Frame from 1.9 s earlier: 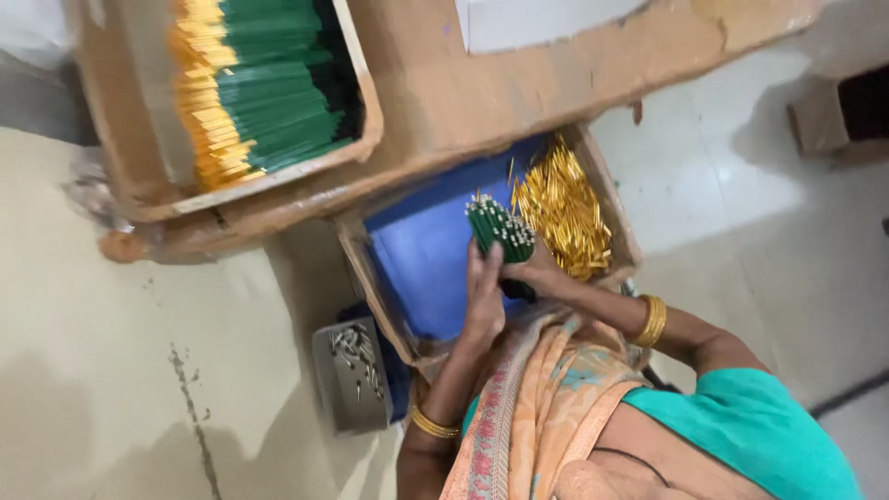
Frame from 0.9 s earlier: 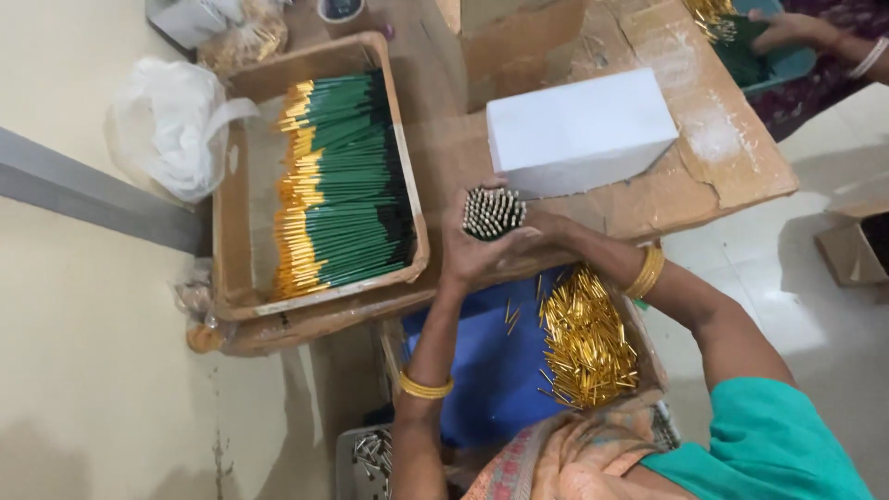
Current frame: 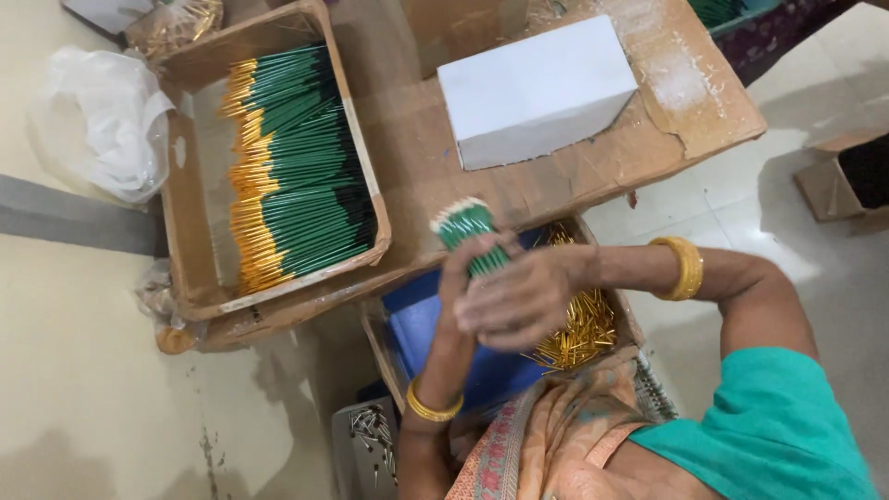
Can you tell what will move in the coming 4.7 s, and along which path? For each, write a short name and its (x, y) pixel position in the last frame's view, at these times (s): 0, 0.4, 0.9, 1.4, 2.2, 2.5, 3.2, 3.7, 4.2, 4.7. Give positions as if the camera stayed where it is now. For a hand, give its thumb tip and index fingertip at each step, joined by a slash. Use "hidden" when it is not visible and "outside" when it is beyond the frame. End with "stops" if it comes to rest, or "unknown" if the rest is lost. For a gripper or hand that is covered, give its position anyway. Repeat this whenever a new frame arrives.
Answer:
bundle of green brush handles: (475, 244) (489, 205) (459, 180) (473, 186) (459, 186) (492, 174) (664, 106) (657, 114) (679, 88) (574, 82)
white cardboard box cover: (536, 92) (536, 92) (536, 92) (536, 92) (536, 92) (536, 92) (545, 79) (550, 42) (453, 32) (386, 53)
left hand: (485, 238)/(494, 220) (463, 229)/(408, 205) (493, 209)/(476, 184) (500, 197)/(477, 172) (486, 198)/(447, 174) (465, 198)/(423, 167) (503, 137)/(461, 59) (498, 145)/(458, 82) (403, 98)/(414, 72) (410, 140)/(361, 128)
right hand: (479, 330)/(481, 331) (452, 213)/(464, 204) (440, 202)/(439, 179) (470, 149)/(450, 169) (426, 204)/(448, 184) (453, 177)/(472, 167) (641, 82)/(666, 78) (625, 103)/(646, 101) (659, 63)/(681, 61) (541, 80)/(565, 67)

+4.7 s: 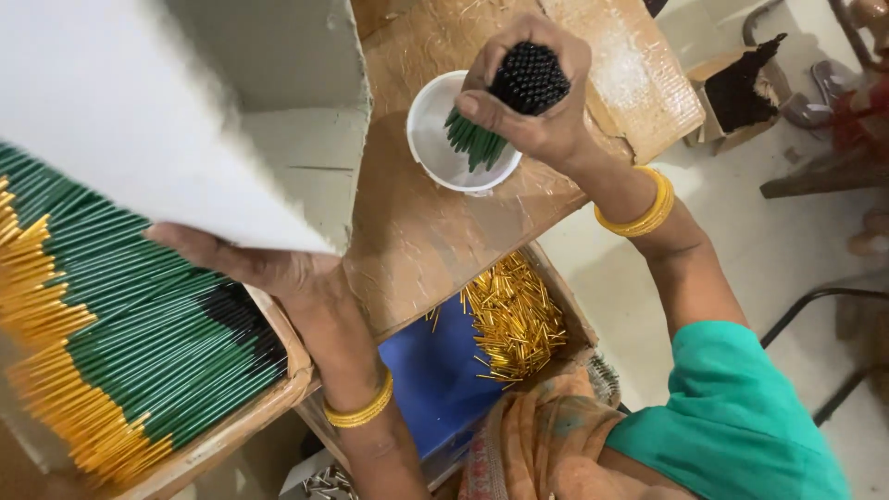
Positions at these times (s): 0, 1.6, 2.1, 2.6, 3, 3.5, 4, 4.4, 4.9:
bundle of green brush handles: (511, 100) hidden hidden outside outside (647, 106) (440, 333) (403, 352) (389, 336)
white cardboard box cover: (181, 118) (407, 78) (463, 85) (457, 88) (451, 93) (390, 118) (390, 118) hidden hidden
left hand: (277, 212)/(181, 232) (364, 224)/(299, 166) (435, 208)/(383, 141) (423, 208)/(369, 140) (427, 207)/(368, 142) (466, 257)/(433, 230) (453, 349)/(476, 316) (419, 345)/(410, 337) (420, 344)/(412, 332)

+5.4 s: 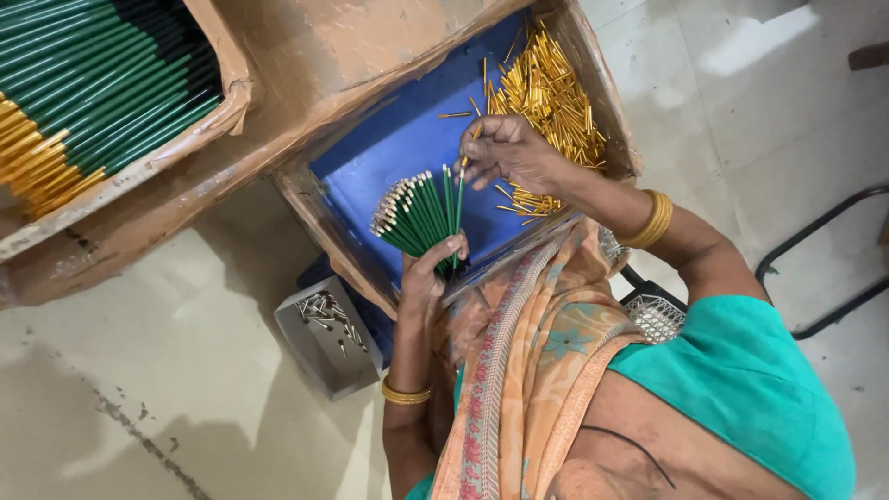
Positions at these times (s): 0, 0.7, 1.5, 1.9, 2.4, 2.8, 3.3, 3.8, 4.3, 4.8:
bundle of green brush handles: (422, 222) (405, 231) (406, 234) (413, 231) (394, 230) (381, 233) (397, 227) (415, 227) stops
gold ferrule: (469, 147) (425, 173) hidden hidden hidden hidden hidden hidden hidden hidden
gold ferrule: hidden hidden (453, 158) (453, 167) (397, 174) stops
gold ferrule: hidden hidden hidden hidden hidden hidden (447, 148) (438, 164) stops
gold ferrule: hidden hidden hidden hidden hidden hidden hidden hidden (451, 134) (460, 164)
left hand: (455, 240)/(454, 233) (430, 233)/(418, 229) (445, 247)/(437, 226) (450, 242)/(441, 224) (418, 230)/(403, 227) (414, 228)/(401, 226) (437, 237)/(432, 223) (446, 232)/(433, 228) (442, 232)/(437, 221) (447, 242)/(444, 229)
right hand: (472, 142)/(464, 147) (436, 155)/(439, 134) (455, 143)/(451, 147) (454, 162)/(458, 165) (490, 123)/(485, 112) (496, 119)/(492, 109) (454, 138)/(447, 142) (462, 141)/(458, 149) (459, 132)/(452, 130) (464, 152)/(459, 153)

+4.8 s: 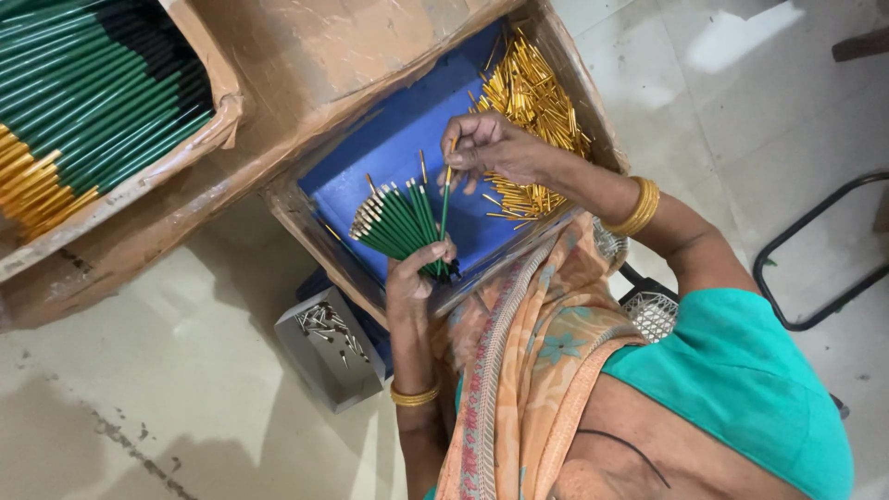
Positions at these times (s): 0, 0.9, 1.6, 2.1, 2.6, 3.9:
bundle of green brush handles: (403, 228) (421, 244) (435, 250) (421, 203) (442, 222) (408, 229)
gold ferrule: (450, 167) (435, 178) hidden hidden hidden hidden
left hand: (440, 245)/(437, 231) (453, 258)/(441, 245) (461, 259)/(458, 249) (465, 215)/(461, 205) (480, 232)/(471, 221) (449, 240)/(442, 229)
right hand: (452, 155)/(447, 155) (501, 70)/(495, 53) (500, 179)/(495, 184) (501, 129)/(493, 136) (492, 172)/(491, 177) (468, 164)/(470, 167)

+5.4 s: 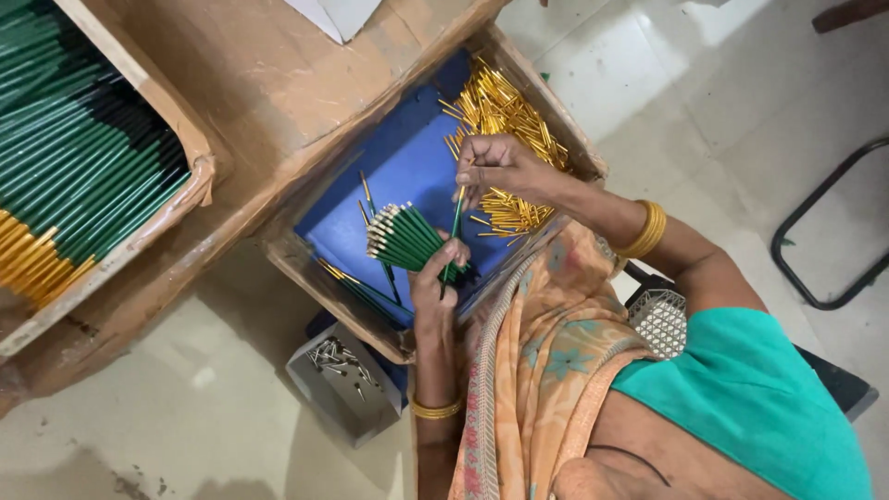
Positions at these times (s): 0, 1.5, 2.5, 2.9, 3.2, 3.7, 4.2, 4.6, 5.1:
bundle of green brush handles: (413, 242) (402, 254) (392, 268) (389, 258) (399, 257) (408, 257) (395, 262) (392, 273) (391, 247)
left hand: (452, 246)/(446, 237) (442, 258)/(429, 247) (425, 270)/(414, 268) (427, 260)/(417, 253) (437, 267)/(431, 255) (446, 270)/(436, 258) (429, 274)/(408, 261) (429, 277)/(419, 267) (427, 252)/(427, 253)
right hand: (464, 170)/(465, 176) (437, 168)/(436, 169) (461, 105)/(455, 90) (434, 123)/(438, 115) (433, 173)/(431, 179) (429, 201)/(434, 207) (447, 171)/(464, 164) (441, 184)/(444, 181) (447, 173)/(445, 178)

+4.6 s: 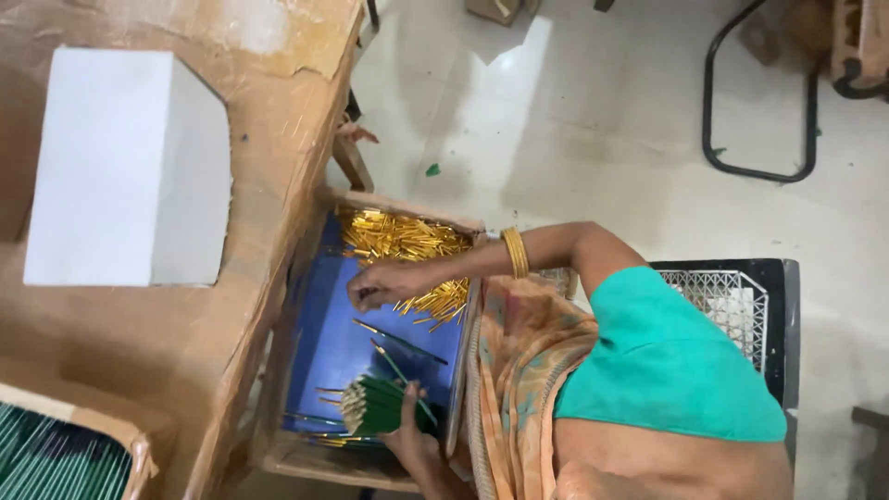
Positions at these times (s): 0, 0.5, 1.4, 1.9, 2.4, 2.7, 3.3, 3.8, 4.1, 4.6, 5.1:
bundle of green brush handles: (378, 406) (357, 391) (376, 390) (356, 414) (370, 402) (381, 416) (353, 413) (379, 406) (397, 365) (363, 411) (352, 410)
green brush handle with gold ferrule: (403, 343) (403, 343) (403, 343) (403, 343) (403, 343) (403, 343) (403, 343) (372, 360) hidden hidden hidden
left hand: (410, 386)/(398, 383) (388, 373)/(390, 373) (407, 378)/(401, 378) (384, 392)/(379, 387) (391, 379)/(387, 378) (402, 394)/(399, 399) (379, 389)/(376, 385) (385, 394)/(363, 395) (415, 377)/(387, 369) (385, 392)/(375, 393) (377, 392)/(374, 382)
right hand: (361, 313)/(363, 308) (350, 312)/(354, 314) (330, 242)/(311, 238) (332, 310)/(335, 311) (346, 333)/(356, 329) (327, 250)/(316, 246) (333, 333)/(336, 335) (374, 361)/(358, 355) (346, 259)/(330, 257) (310, 278)/(294, 283) (327, 341)/(332, 341)

